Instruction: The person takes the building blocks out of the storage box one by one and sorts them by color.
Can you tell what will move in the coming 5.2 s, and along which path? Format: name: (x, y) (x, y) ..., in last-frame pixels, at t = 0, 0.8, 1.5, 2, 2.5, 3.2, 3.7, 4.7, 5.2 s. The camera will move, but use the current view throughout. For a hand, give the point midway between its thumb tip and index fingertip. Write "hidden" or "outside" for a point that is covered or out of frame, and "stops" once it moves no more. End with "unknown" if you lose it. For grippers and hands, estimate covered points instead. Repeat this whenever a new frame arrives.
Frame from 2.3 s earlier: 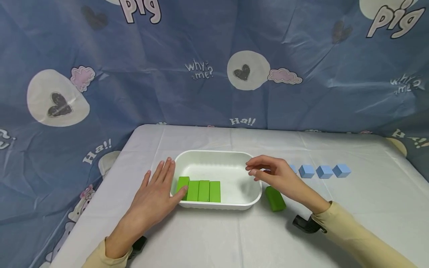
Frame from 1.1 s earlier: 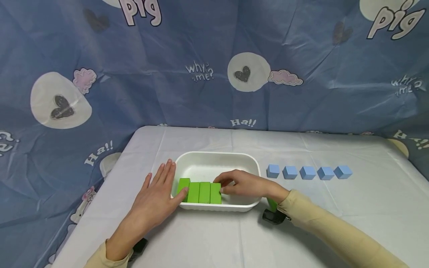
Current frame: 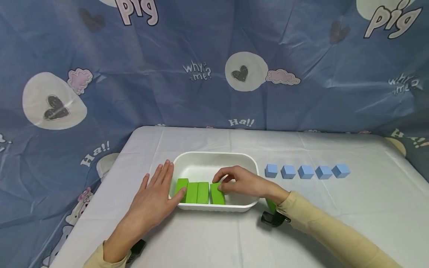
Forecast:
green rectangular block: (217, 194) (220, 185) (241, 174) (265, 173) (283, 179) (299, 194) (300, 200) stops
right hand: (212, 186) (215, 175) (238, 164) (262, 162) (279, 168) (291, 183) (291, 188) (284, 175) (266, 172)

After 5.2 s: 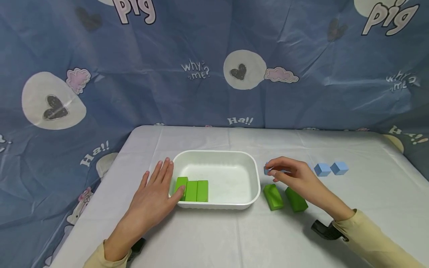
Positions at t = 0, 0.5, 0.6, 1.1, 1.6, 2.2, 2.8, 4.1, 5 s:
green rectangular block: (202, 191) (202, 191) (202, 191) (202, 191) (202, 191) (203, 192) (205, 192) (225, 171) (269, 165)
right hand: (265, 170) (246, 171) (242, 172) (220, 181) (206, 184) (200, 187) (202, 186) (219, 161) (264, 154)

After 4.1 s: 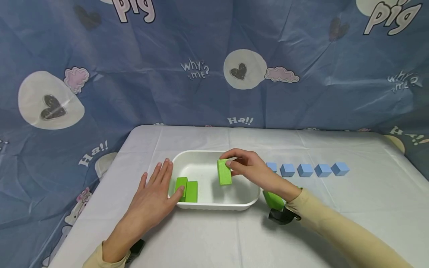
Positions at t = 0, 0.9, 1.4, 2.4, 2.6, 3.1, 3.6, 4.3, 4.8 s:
green rectangular block: (225, 172) (269, 166) (290, 169) (319, 193) (320, 196) (318, 196) stops
right hand: (219, 162) (265, 155) (285, 158) (310, 179) (310, 183) (308, 183) (311, 183) (307, 174) (292, 166)

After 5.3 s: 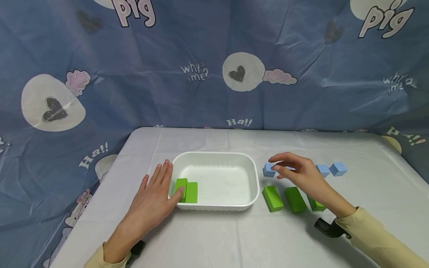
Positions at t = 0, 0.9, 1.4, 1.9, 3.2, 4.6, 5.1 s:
green rectangular block: (192, 193) (192, 193) (192, 193) (192, 193) (196, 192) (213, 180) (234, 173)
right hand: (269, 164) (226, 174) (206, 182) (192, 184) (193, 186) (208, 170) (229, 163)

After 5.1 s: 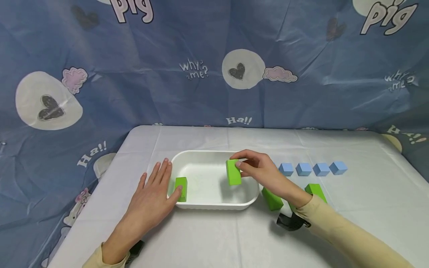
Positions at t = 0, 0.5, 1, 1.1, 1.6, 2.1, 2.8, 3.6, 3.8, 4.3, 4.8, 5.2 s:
green rectangular block: (233, 172) (252, 167) (270, 166) (274, 166) (297, 166) (318, 169) (337, 186) (338, 193) stops
right hand: (229, 162) (248, 157) (266, 155) (270, 155) (295, 155) (315, 159) (330, 174) (329, 181) (330, 181) (337, 176) (331, 165) (313, 157)

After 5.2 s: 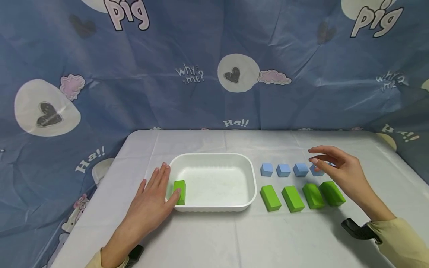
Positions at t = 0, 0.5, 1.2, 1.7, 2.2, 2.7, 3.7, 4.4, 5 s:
right hand: (308, 157) (288, 156) (257, 158) (233, 164) (213, 174) (192, 184) (180, 186) (180, 191) (183, 187)

